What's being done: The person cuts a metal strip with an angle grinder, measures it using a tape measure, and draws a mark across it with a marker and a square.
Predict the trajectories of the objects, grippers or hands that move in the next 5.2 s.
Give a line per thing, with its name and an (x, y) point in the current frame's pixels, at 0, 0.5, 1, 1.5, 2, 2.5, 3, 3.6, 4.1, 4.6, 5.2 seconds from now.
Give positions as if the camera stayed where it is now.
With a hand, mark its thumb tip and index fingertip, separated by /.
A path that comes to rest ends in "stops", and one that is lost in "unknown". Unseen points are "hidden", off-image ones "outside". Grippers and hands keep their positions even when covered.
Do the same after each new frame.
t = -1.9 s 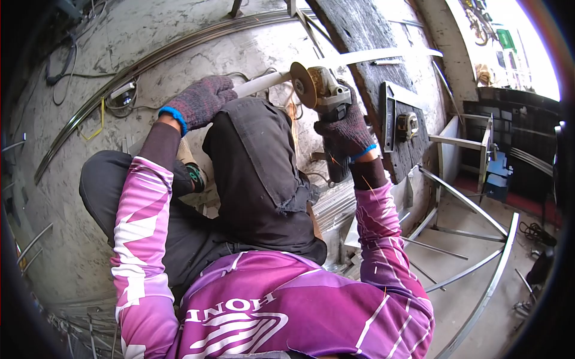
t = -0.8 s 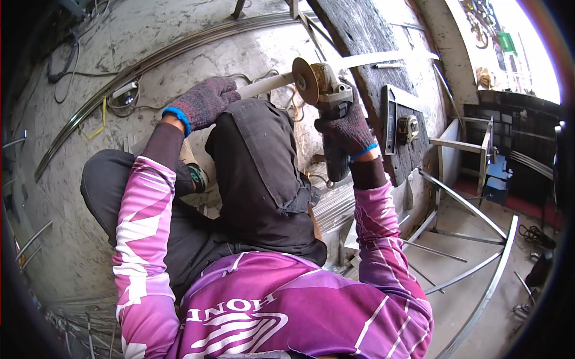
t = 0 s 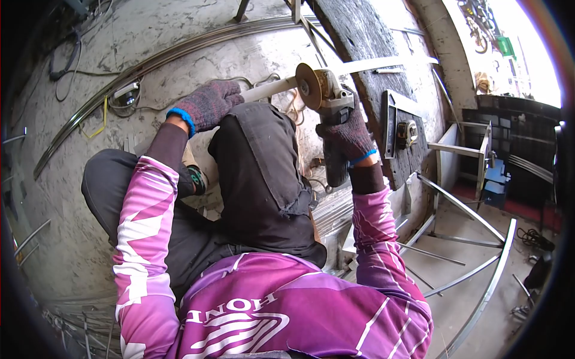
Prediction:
angle grinder: (334, 105) (336, 106) (354, 109) (382, 164) (355, 178) (335, 170) (349, 161) (330, 159) (332, 155) (338, 146) (361, 170)
long flat metal strip: (343, 68) (346, 68) (391, 56) stops
short flat metal strip: hidden hidden (248, 93) (233, 103) (235, 166) (228, 159) (220, 145) (213, 143) (218, 144) (225, 146) (150, 117)
left hand: (241, 99)/(235, 96) (241, 97)/(236, 93) (241, 96)/(235, 91) (228, 111)/(216, 95) (231, 169)/(223, 160) (225, 166)/(217, 152) (210, 154)/(193, 148) (211, 157)/(201, 137) (215, 153)/(201, 145) (218, 156)/(205, 149) (98, 178)/(119, 163)
right hand: (319, 127)/(338, 89) (320, 128)/(340, 89) (337, 130)/(352, 95) (363, 182)/(374, 163) (338, 194)/(377, 166) (333, 183)/(360, 157) (337, 181)/(374, 154) (334, 172)/(358, 148) (312, 178)/(345, 133) (326, 165)/(366, 134) (340, 187)/(377, 157)

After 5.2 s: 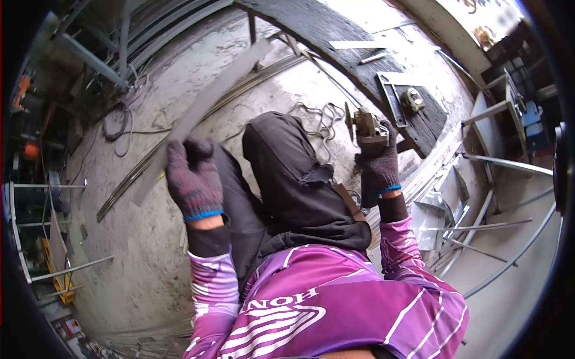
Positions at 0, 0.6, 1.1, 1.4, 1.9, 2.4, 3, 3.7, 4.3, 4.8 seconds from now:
angle grinder: (370, 136) (371, 142) (361, 130) (349, 124) (359, 139) (353, 123) (359, 138) (366, 140) (433, 144) (424, 146)
short flat metal strip: (199, 109) (255, 145) (254, 143) (254, 144) (253, 146) (250, 135) (224, 118) (195, 211) hidden hidden
left hand: (169, 144)/(182, 137) (245, 151)/(235, 138) (247, 148)/(242, 144) (248, 148)/(243, 143) (254, 154)/(249, 136) (244, 144)/(239, 139) (217, 127)/(214, 134) (200, 220)/(188, 219) (407, 196)/(403, 167) (403, 193)/(396, 182)
right hand: (358, 156)/(380, 122) (358, 161)/(383, 127) (355, 148)/(379, 116) (352, 140)/(370, 110) (355, 157)/(374, 128) (348, 143)/(369, 111) (348, 156)/(367, 122) (361, 141)/(363, 138) (433, 146)/(416, 140) (438, 157)/(418, 138)

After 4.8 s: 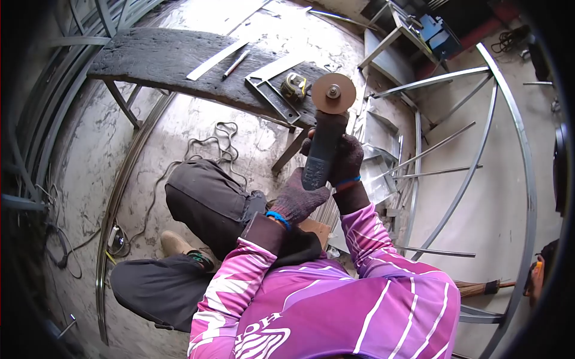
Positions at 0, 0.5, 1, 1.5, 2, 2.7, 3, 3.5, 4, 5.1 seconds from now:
angle grinder: (327, 133) (336, 111) (333, 86) (330, 88) (328, 87) (329, 87) (330, 88) (335, 84) stops
long flat metal strip: (225, 54) (225, 54) (225, 54) (225, 54) (238, 45) (202, 74) (198, 81) (191, 98) (193, 103) (175, 127)
tape measure: (294, 86) (294, 86) (294, 86) (294, 86) (294, 86) (294, 86) (294, 86) (291, 81) (246, 55) (141, 193)
left hand: (328, 191)/(316, 179) (318, 189)/(302, 161) (309, 183)/(301, 167) (304, 164)/(302, 149) (218, 62)/(206, 54) (149, 155)/(139, 152) (142, 193)/(131, 189) (133, 231)/(123, 224) (141, 254)/(131, 249) (143, 206)/(129, 197)
right hand: (347, 136)/(317, 126) (322, 122)/(328, 114) (321, 85)/(325, 90) (321, 88)/(330, 93) (319, 85)/(331, 92) (320, 87)/(331, 93) (324, 89)/(334, 94) (286, 95)/(286, 70) (234, 67)/(239, 47) (139, 206)/(133, 181)

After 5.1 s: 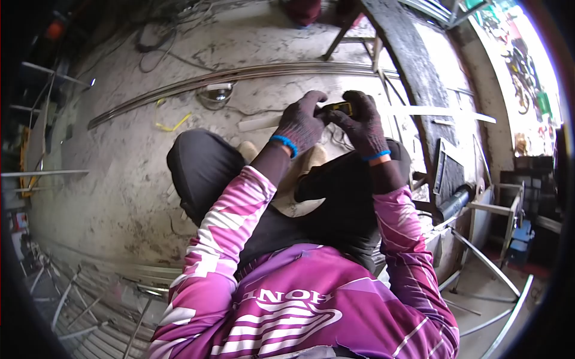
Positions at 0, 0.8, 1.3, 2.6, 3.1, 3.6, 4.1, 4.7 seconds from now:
long flat metal strip: (395, 110) (391, 113) (387, 112) (391, 110) (431, 110) (432, 109) (447, 106) (446, 102)
tape measure: (338, 109) (332, 116) (325, 116) (328, 112) (390, 106) (389, 107) (412, 108) (411, 106)
left hand: (324, 116)/(323, 98) (248, 135)/(247, 130) (239, 133)/(237, 126) (242, 126)/(243, 117) (245, 121)/(247, 113) (306, 113)/(304, 107) (324, 112)/(321, 108) (330, 113)/(328, 109)
right hand: (331, 115)/(344, 97) (321, 125)/(336, 101) (319, 122)/(334, 105) (324, 118)/(338, 99) (384, 107)/(395, 99) (384, 105)/(395, 95) (406, 108)/(415, 102) (407, 104)/(413, 100)

